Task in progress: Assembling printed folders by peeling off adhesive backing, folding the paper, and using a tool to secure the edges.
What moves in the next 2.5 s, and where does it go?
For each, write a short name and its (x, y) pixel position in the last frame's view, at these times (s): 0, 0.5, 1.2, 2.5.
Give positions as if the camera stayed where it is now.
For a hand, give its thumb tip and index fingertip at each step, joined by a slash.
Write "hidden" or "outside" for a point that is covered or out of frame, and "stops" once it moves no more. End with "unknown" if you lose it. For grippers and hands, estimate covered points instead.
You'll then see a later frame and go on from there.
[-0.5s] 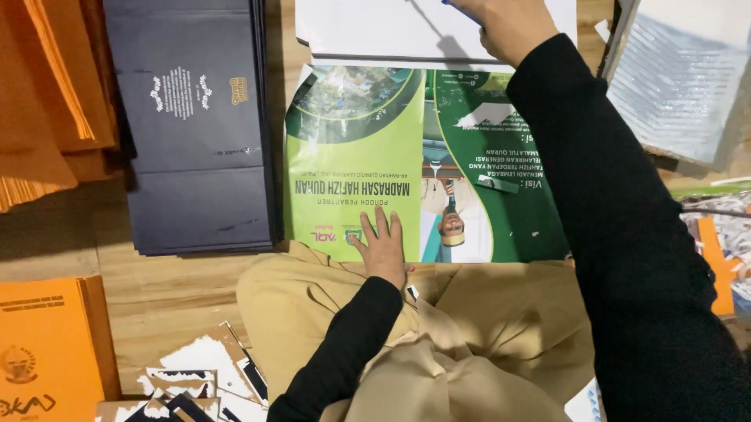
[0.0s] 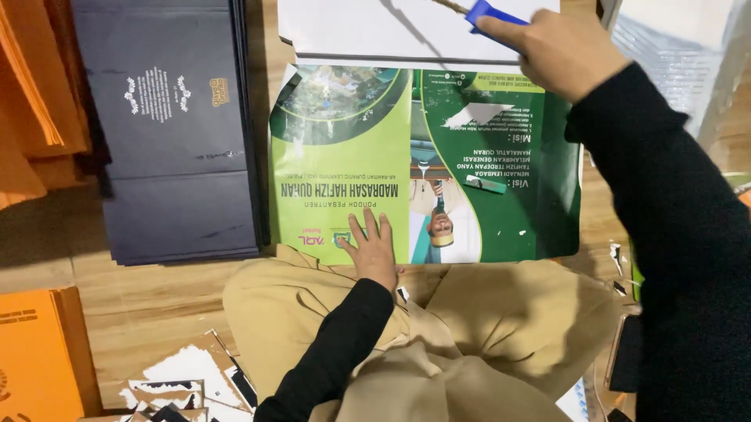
glue roller with blue handle: (460, 8) (447, 44) (405, 57) (610, 111)
left hand: (399, 269)/(381, 215) (395, 266)/(378, 212) (392, 259)/(376, 213) (357, 125)/(329, 95)
right hand: (525, 33)/(489, 13) (547, 84)/(502, 57) (494, 93)/(452, 65) (721, 178)/(685, 139)

